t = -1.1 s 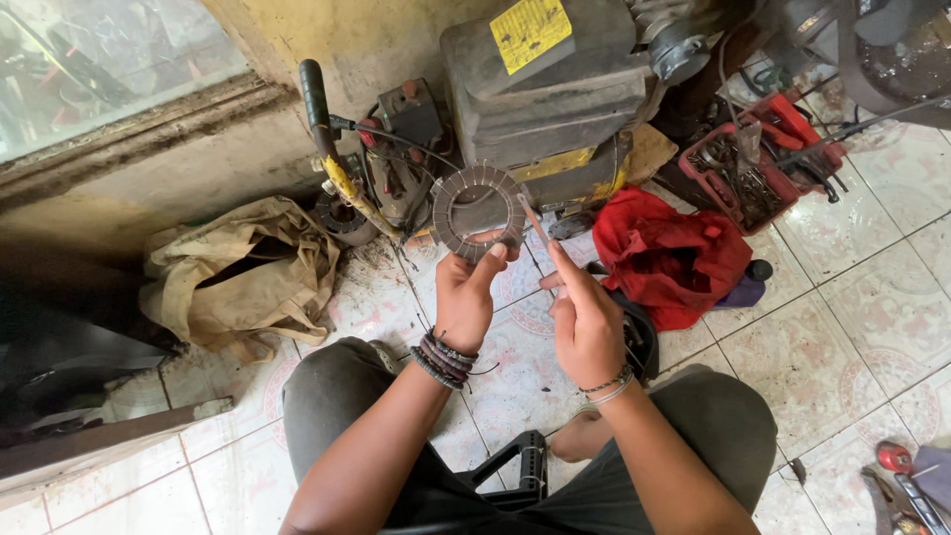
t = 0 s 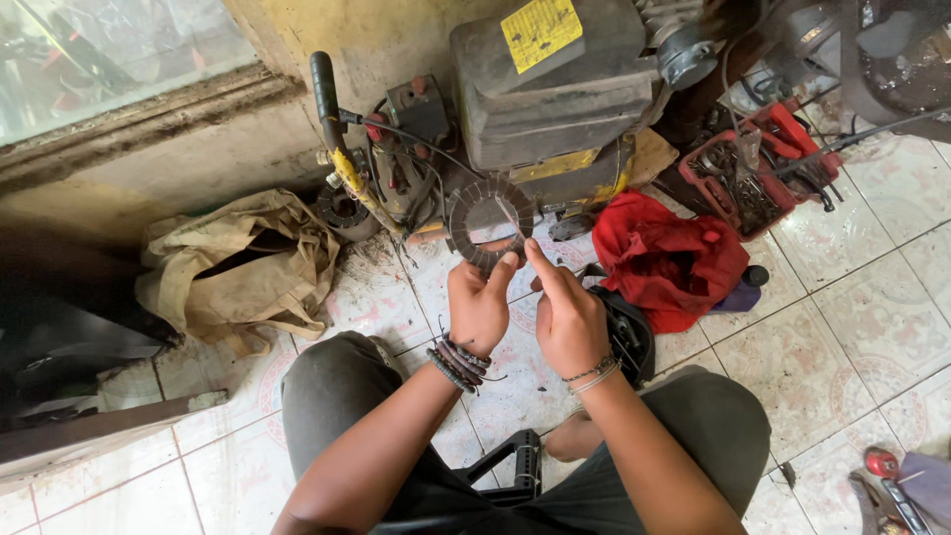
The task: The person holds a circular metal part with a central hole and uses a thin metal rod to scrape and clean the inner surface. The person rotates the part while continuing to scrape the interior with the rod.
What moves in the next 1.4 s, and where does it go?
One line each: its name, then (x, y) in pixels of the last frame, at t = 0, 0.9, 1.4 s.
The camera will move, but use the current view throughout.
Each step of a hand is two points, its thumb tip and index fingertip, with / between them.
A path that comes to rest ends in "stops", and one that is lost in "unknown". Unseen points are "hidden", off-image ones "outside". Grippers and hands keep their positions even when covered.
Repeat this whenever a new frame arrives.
ring-shaped grooved metal plate: (490, 221) (464, 207) (468, 207)
thin metal rod: (514, 221) (525, 239) (528, 237)
left hand: (514, 253)/(524, 245) (489, 236)/(498, 226) (494, 235)/(503, 225)

